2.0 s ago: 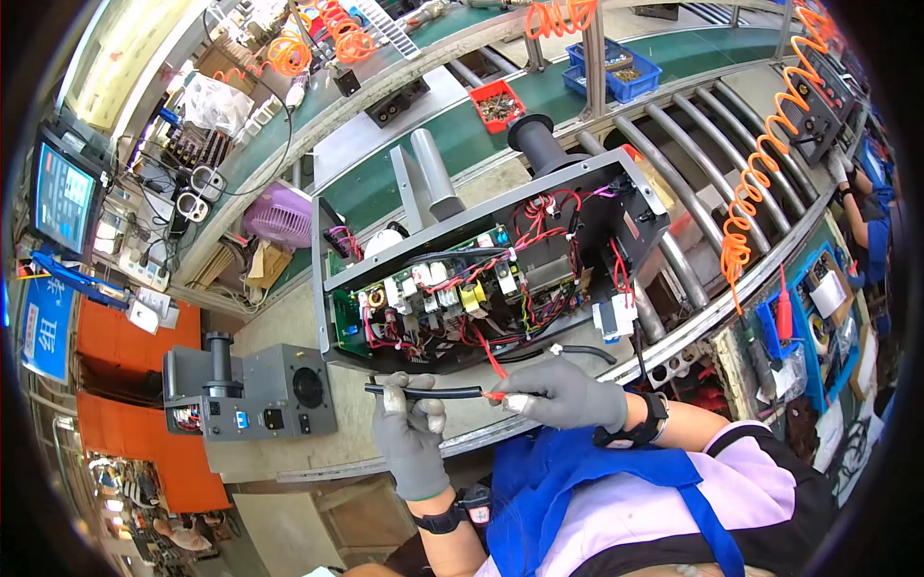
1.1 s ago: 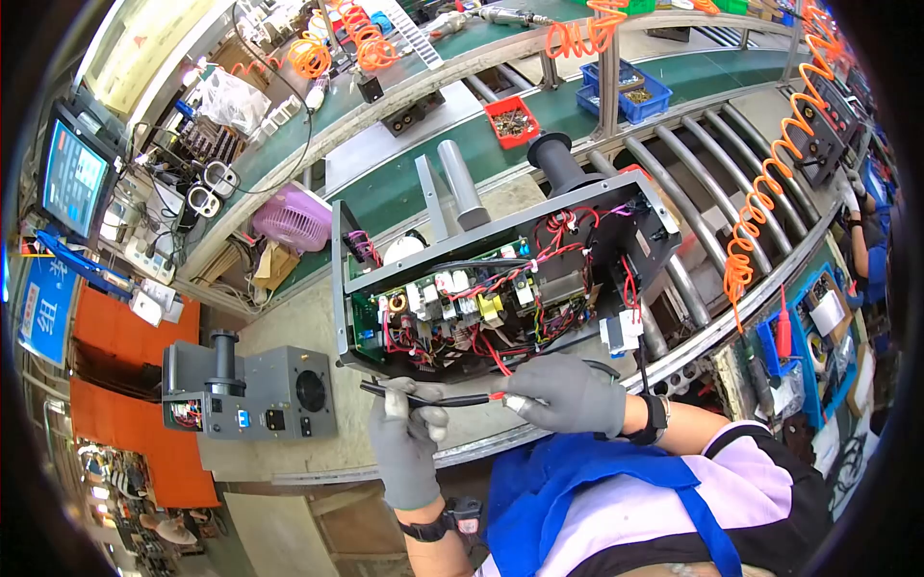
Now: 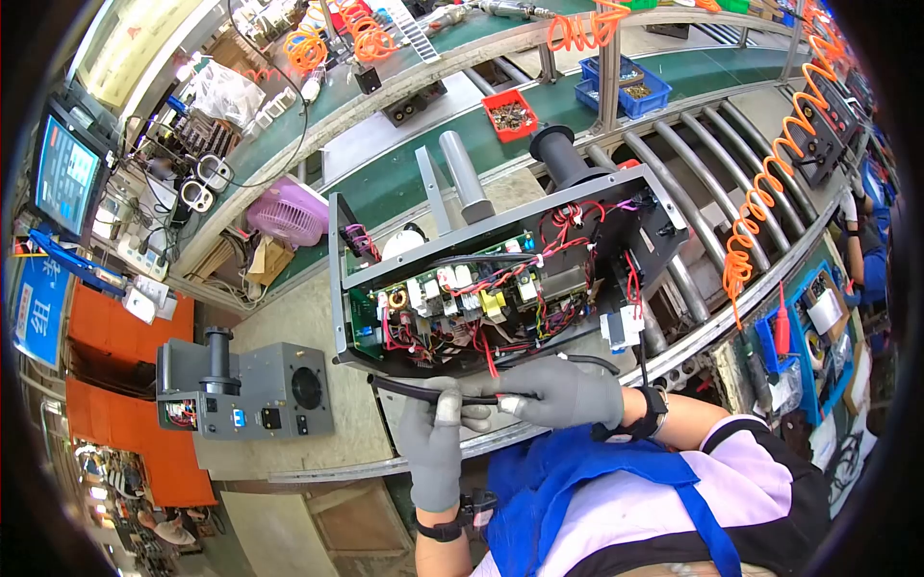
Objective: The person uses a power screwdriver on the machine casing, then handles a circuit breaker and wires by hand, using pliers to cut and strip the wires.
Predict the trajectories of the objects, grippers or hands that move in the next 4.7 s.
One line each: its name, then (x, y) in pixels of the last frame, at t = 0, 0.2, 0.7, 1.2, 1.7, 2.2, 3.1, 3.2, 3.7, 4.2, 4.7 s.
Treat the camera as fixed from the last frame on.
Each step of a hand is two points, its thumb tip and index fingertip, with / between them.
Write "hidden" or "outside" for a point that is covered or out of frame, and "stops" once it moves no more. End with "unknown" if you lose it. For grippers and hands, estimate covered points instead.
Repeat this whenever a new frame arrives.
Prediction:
black insulating sleeve: (432, 395) (419, 401) (397, 406) (413, 395) (454, 375) (466, 375) (555, 386) (550, 381) (522, 355) hidden hidden
pair of red wires: (492, 366) (493, 392) (480, 380) (488, 364) (489, 346) (479, 341) (511, 357) (514, 353) (568, 373) (573, 367) (578, 373)
left hand: (450, 388)/(454, 382) (451, 394)/(453, 385) (435, 394)/(426, 384) (449, 386)/(448, 382) (487, 371)/(485, 364) (497, 369)/(490, 361) (524, 384)/(570, 384) (540, 377)/(574, 385) (518, 343)/(537, 348) (477, 334)/(491, 334) (515, 346)/(535, 340)
right hand: (507, 404)/(483, 389) (511, 403)/(477, 360) (495, 411)/(468, 394) (498, 401)/(479, 383) (502, 379)/(484, 362) (498, 365)/(483, 352) (595, 414)/(585, 396) (593, 429)/(582, 414) (616, 400)/(611, 385) (643, 372)/(635, 371) (608, 362)/(601, 329)

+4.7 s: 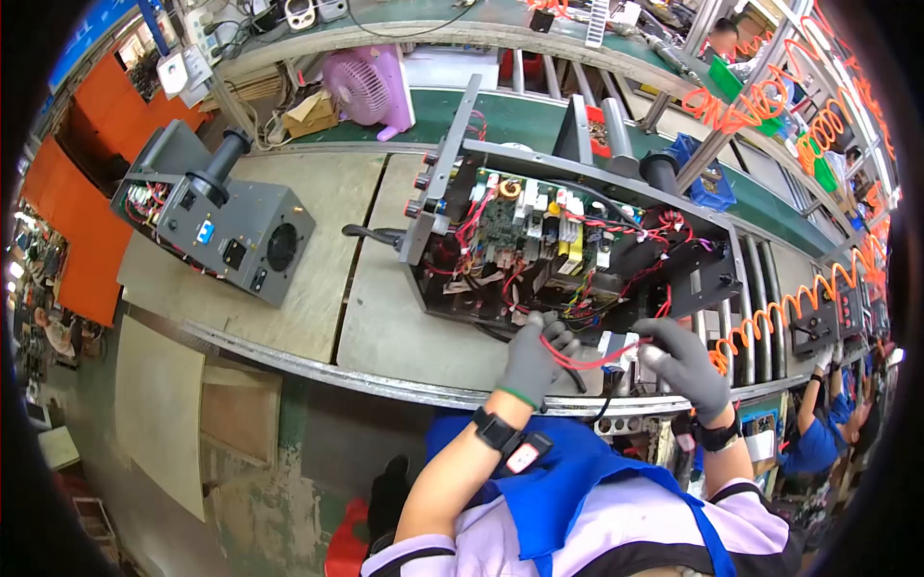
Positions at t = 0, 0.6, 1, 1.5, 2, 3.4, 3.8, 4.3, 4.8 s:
pair of red wires: (589, 362) (594, 341) (577, 350) (558, 345) (552, 332) (535, 327) (539, 310) (475, 312) (497, 321)
left hand: (532, 313)/(551, 317) (536, 315)/(551, 316) (541, 292)/(555, 293) (514, 281)/(531, 275) (517, 278)/(527, 272) (511, 270)/(517, 271) (459, 281)/(460, 276) (481, 302)/(482, 291) (487, 266)/(500, 265)
right hand: (643, 356)/(641, 328) (630, 411)/(620, 394) (573, 372)/(575, 352) (570, 370)/(565, 372) (574, 369)/(573, 365) (562, 369)/(556, 364) (580, 342)/(567, 350) (477, 343)/(471, 343) (505, 357)/(501, 348)

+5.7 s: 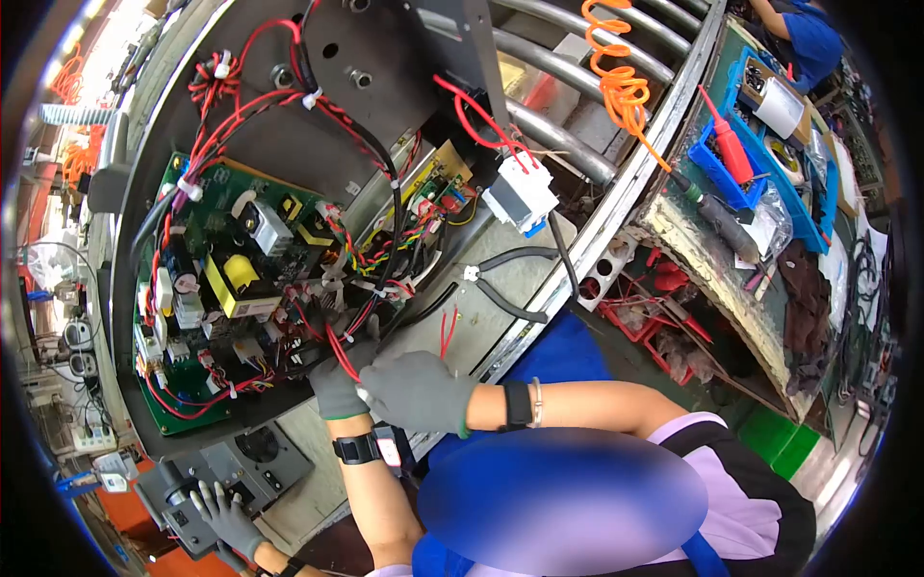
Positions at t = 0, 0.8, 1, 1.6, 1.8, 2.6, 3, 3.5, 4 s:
pair of red wires: (342, 356) (363, 345) (365, 356) (350, 360) (338, 356) (367, 352) (403, 278) (412, 260) (402, 300)
left hand: (307, 320)/(327, 301) (341, 313)/(319, 286) (341, 312)/(321, 281) (330, 307)/(323, 296) (317, 330)/(329, 314) (328, 305)/(337, 299) (344, 339)/(335, 325) (303, 314)/(310, 287) (339, 313)/(320, 289)
right hand: (369, 397)/(382, 389) (389, 375)/(406, 370) (398, 407)/(410, 397) (384, 420)/(393, 404) (380, 415)/(390, 400) (406, 399)/(428, 391) (426, 296)/(423, 328) (434, 264)/(422, 298) (427, 325)/(417, 356)

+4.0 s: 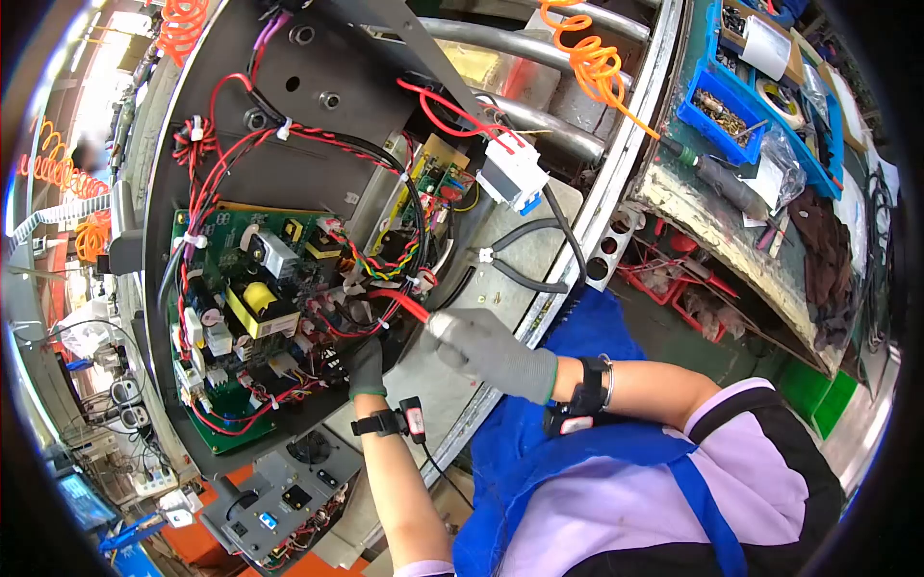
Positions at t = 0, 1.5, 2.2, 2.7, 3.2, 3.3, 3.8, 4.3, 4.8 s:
pair of red wires: (407, 303) (394, 312) (389, 335) (411, 318) (393, 325) (416, 337) (412, 331) (383, 349) (344, 372)
white and blue circuit breaker: (513, 173) (513, 173) (513, 173) (513, 173) (513, 173) (513, 173) (513, 173) (514, 162) (563, 239)
left hand: (363, 317)/(342, 297) (368, 326)/(361, 315) (350, 301)/(362, 286) (355, 272)/(364, 276) (352, 287)/(361, 276) (377, 303)/(389, 294) (553, 355)/(561, 319) (472, 352)/(472, 332) (415, 362)/(434, 335)
right hand: (432, 323)/(428, 351) (401, 342)/(413, 351) (418, 375)/(435, 360) (413, 369)/(428, 354) (430, 375)/(433, 355) (462, 378)/(465, 357) (598, 346)/(576, 331) (503, 195)/(528, 145) (543, 196)/(512, 188)

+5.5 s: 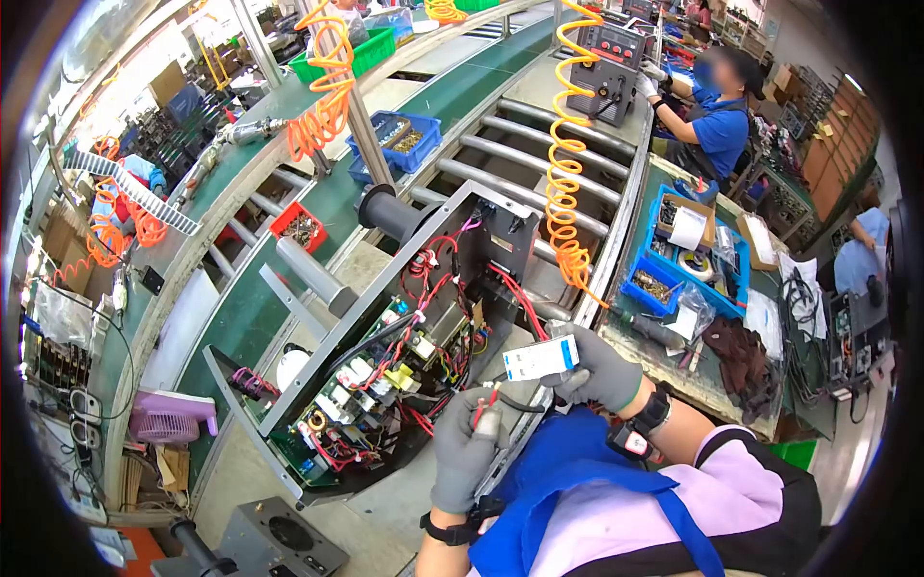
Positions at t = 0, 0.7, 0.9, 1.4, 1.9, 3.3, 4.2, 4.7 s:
pair of red wires: (427, 424) (422, 426) (420, 426) (523, 381) (522, 370) (468, 383) (458, 388) (466, 382)
white and blue circuit breaker: (540, 359) (531, 359) (532, 362) (546, 359) (547, 347) (551, 344) (547, 346) (542, 336)
pneumatic screwdriver with orange coiled hose: (658, 332) (658, 332) (658, 332) (658, 332) (659, 320) (698, 266) (671, 268) (685, 246)
left hand: (494, 412)/(494, 402) (506, 402)/(501, 387) (518, 399)/(495, 371) (539, 386)/(523, 350) (542, 370)/(524, 339) (545, 376)/(532, 338) (542, 374)/(530, 341) (547, 358)/(520, 336)
right hand: (552, 330)/(541, 346) (546, 325)/(529, 341) (546, 326)/(526, 342) (588, 323)/(578, 330) (657, 332)/(662, 313) (708, 258)/(697, 242) (681, 253)/(670, 238) (677, 247)/(662, 233)

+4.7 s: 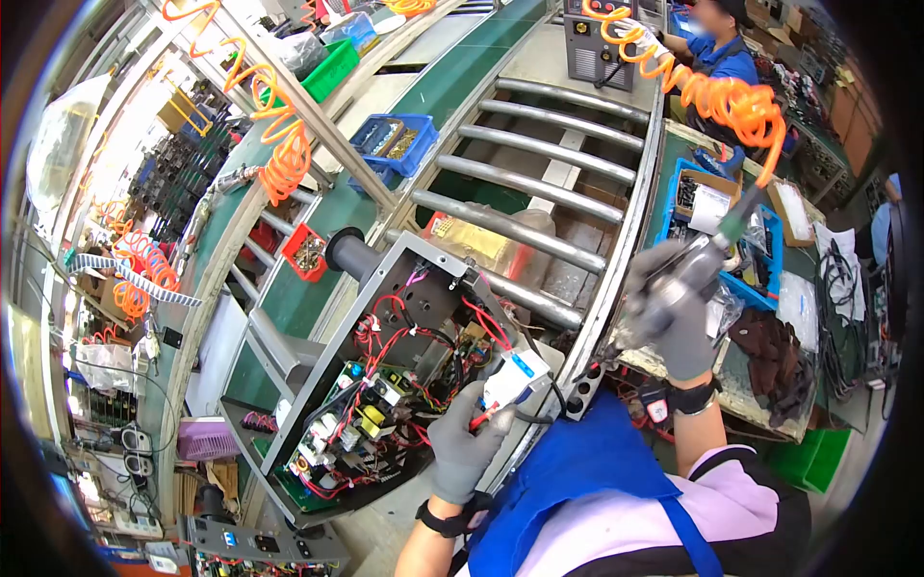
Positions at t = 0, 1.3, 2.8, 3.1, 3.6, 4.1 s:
pair of red wires: (426, 436) (442, 462) (385, 468) (388, 468) (395, 463) (401, 463)
white and blue circuit breaker: (515, 379) (482, 405) (488, 403) (485, 405) (488, 406) (503, 405)
pneumatic screwdriver with orange coiled hose: (673, 293) (533, 373) (541, 368) (533, 372) (533, 383) (616, 375)
left hand: (512, 410)/(486, 385) (425, 431)/(445, 422) (450, 440)/(455, 423) (452, 432)/(453, 413) (495, 439)/(471, 410) (506, 434)/(482, 403)
right hand: (664, 293)/(648, 269) (519, 414)/(509, 365) (526, 413)/(510, 366) (519, 416)/(513, 370) (522, 420)/(506, 372) (628, 362)/(611, 264)

